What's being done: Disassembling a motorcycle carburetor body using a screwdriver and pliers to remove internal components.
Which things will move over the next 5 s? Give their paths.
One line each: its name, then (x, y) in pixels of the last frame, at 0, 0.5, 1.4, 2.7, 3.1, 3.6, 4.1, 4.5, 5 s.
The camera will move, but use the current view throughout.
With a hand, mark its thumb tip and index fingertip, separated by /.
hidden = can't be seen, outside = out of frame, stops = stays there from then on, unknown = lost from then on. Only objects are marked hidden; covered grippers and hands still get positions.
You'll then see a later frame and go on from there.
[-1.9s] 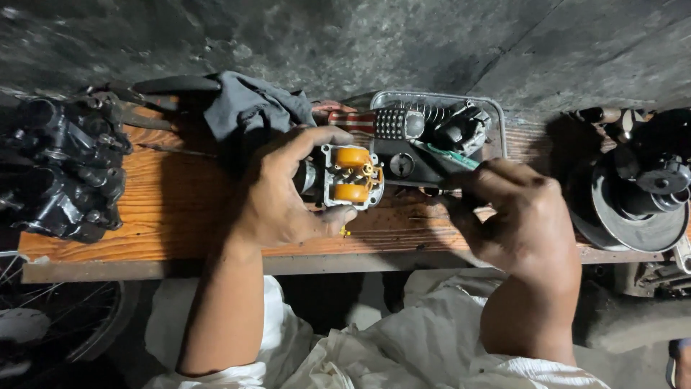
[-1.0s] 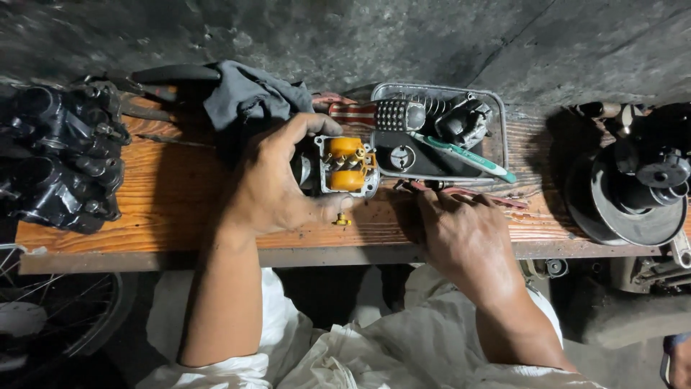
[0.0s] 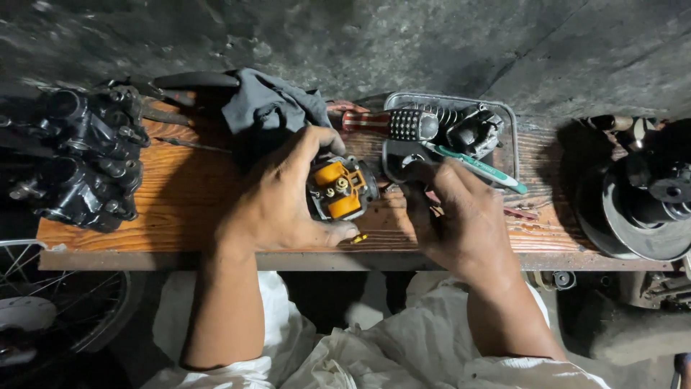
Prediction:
silver metal carburetor body: (340, 189) (338, 189) (339, 196) (342, 200) (342, 199) (338, 199) (351, 188) (353, 181) (353, 178)
orange twin carburetor float: (339, 189) (337, 191) (343, 190) (344, 195) (344, 195) (340, 196) (348, 182) (356, 172) (354, 172)
left hand: (355, 232)/(339, 151) (366, 234)/(328, 159) (364, 236)/(353, 152) (363, 237)/(359, 164) (366, 234)/(359, 162) (350, 240)/(349, 149) (308, 197)/(358, 167) (340, 204)/(342, 135) (358, 200)/(356, 141)
right hand: (409, 189)/(413, 177) (391, 194)/(389, 176) (394, 195)/(381, 171) (402, 191)/(384, 171) (398, 189)/(379, 169) (402, 191)/(386, 172) (412, 189)/(398, 173) (412, 196)/(401, 182) (396, 201)/(387, 183)

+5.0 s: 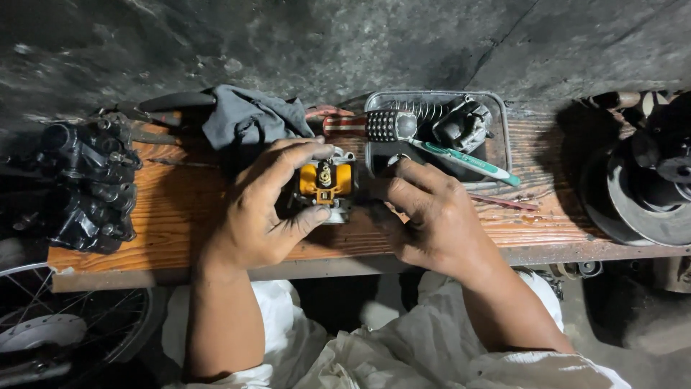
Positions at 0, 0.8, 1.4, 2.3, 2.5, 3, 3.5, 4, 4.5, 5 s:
left hand: (330, 210)/(326, 150) (336, 208)/(332, 150) (332, 201)/(329, 152) (305, 203)/(304, 190) (302, 199)/(299, 190) (304, 198)/(308, 189) (304, 198)/(305, 193) (306, 197)/(308, 193) (309, 200)/(310, 192) (295, 204)/(299, 198)
right hand: (376, 205)/(363, 189) (380, 208)/(369, 199) (371, 208)/(367, 190) (359, 207)/(363, 190) (368, 204)/(365, 192) (361, 209)/(372, 197) (380, 200)/(395, 214) (362, 207)/(392, 214) stops

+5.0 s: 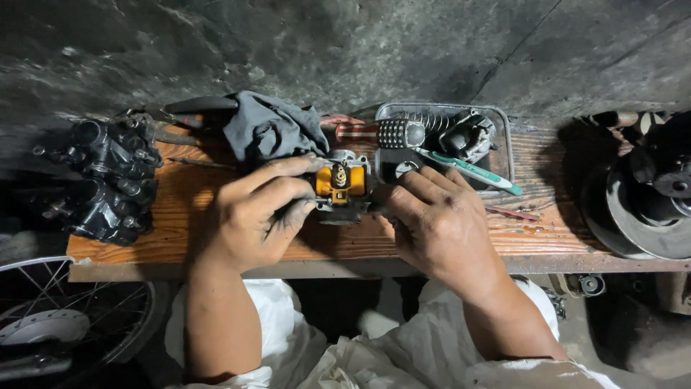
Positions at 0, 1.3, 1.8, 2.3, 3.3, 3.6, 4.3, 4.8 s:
orange twin carburetor float: (340, 182) (341, 183) (341, 183) (341, 183) (341, 183) (341, 183) (333, 175) (320, 156)
thin metal float hinge pin: (322, 201) (443, 253) hidden hidden hidden hidden hidden hidden
left hand: (310, 200)/(314, 196) (429, 257)/(430, 250) (385, 236)/(387, 250) (399, 249)/(403, 242) (323, 207)/(320, 155) (322, 200)/(323, 164) (310, 193)/(311, 156) (301, 178)/(284, 139)
right hand: (373, 211)/(401, 213) (445, 185)/(455, 183) (458, 185)/(463, 183) (452, 193)/(446, 185) (375, 216)/(383, 205) (386, 197)/(380, 173) (378, 192)/(373, 165) (354, 208)/(351, 195)

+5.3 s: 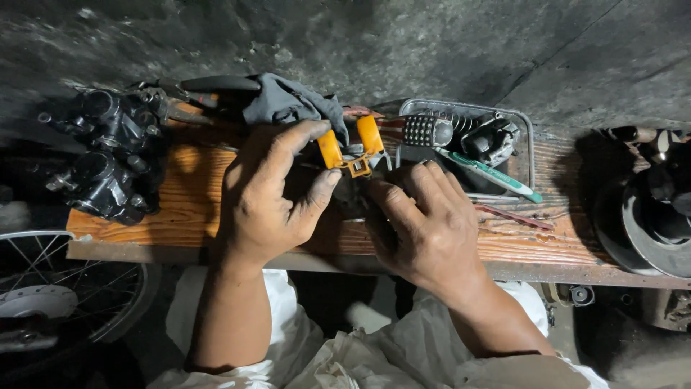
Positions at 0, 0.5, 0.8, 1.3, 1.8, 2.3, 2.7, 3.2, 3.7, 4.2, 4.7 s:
silver metal carburetor body: (357, 187) (356, 187) (357, 188) (359, 185) (357, 186) (356, 189) (362, 189) (352, 191) (363, 193) (364, 192) (373, 187)
orange twin carburetor float: (351, 147) (350, 147) (351, 147) (340, 147) (331, 149) (337, 150) (352, 130) (336, 129) (359, 135) (361, 130) (362, 123)
left hand: (333, 168)/(322, 126) (333, 167)/(319, 125) (335, 168)/(321, 125) (324, 170)/(310, 127) (310, 174)/(295, 131) (318, 177)/(308, 133) (334, 154)/(330, 124) (330, 157)/(311, 125) (358, 161)/(332, 129) (364, 150)/(336, 117) (365, 139)/(340, 113)
right hand: (370, 202)/(380, 186) (384, 205)/(390, 187) (386, 197)/(391, 193) (386, 204)/(391, 191) (355, 205)/(399, 205) (390, 200)/(381, 171) (390, 201)/(379, 195) (393, 210)/(376, 204) (393, 215)/(407, 214) (398, 212)/(394, 196) (400, 233)/(403, 193)

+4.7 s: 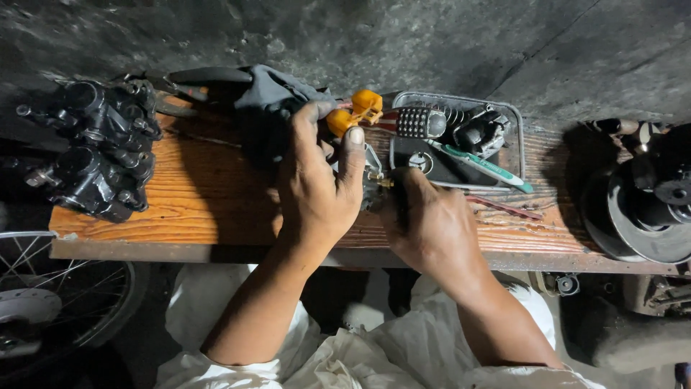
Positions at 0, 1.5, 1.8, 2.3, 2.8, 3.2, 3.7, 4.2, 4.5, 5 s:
silver metal carburetor body: (366, 178) (356, 172) (357, 174) (356, 173) (358, 173) (357, 171) (357, 172) (355, 172) (353, 174) (342, 168)
orange twin carburetor float: (354, 113) (345, 106) (346, 106) (345, 106) (348, 104) (347, 103) (347, 105) (342, 105) (337, 103) (311, 92)
left hand: (358, 128)/(332, 102) (347, 119)/(323, 96) (345, 122)/(322, 96) (342, 120)/(321, 94) (343, 120)/(323, 95) (340, 118)/(324, 97) (342, 122)/(321, 99) (332, 126)/(316, 100) (323, 120)/(310, 96) (297, 112)/(288, 94)
right hand: (393, 224)/(396, 185) (394, 182)/(388, 186) (396, 187)/(386, 190) (396, 188)/(385, 191) (397, 195)/(388, 192) (400, 187)/(394, 180) (407, 203)/(417, 172) (364, 201)/(372, 171) (366, 194)/(376, 171) (362, 196)/(376, 164)

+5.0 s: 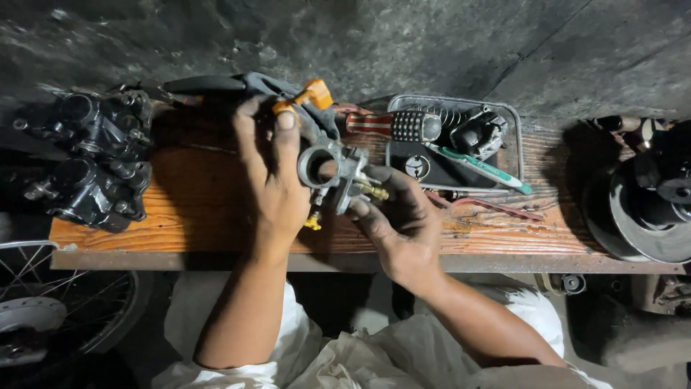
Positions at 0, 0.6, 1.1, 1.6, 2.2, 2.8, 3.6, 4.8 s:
silver metal carburetor body: (336, 175) (346, 191) (321, 175) (357, 197) (343, 182) stops
orange twin carburetor float: (302, 100) (321, 125) (269, 98) (337, 120) (324, 120) (337, 122) (425, 192) (410, 209)
left hand: (288, 121)/(280, 102) (310, 161)/(277, 112) (255, 130)/(237, 103) (325, 134)/(315, 122) (312, 128)/(300, 121) (326, 138)/(317, 114) (415, 213)/(410, 164) (348, 184)/(334, 139)
right hand: (357, 202)/(370, 170) (369, 177)/(357, 196) (363, 219)/(361, 175) (457, 183)/(448, 187) (419, 218)/(394, 196) (400, 204)/(385, 182) (439, 208)/(451, 154) (417, 246)/(435, 203)

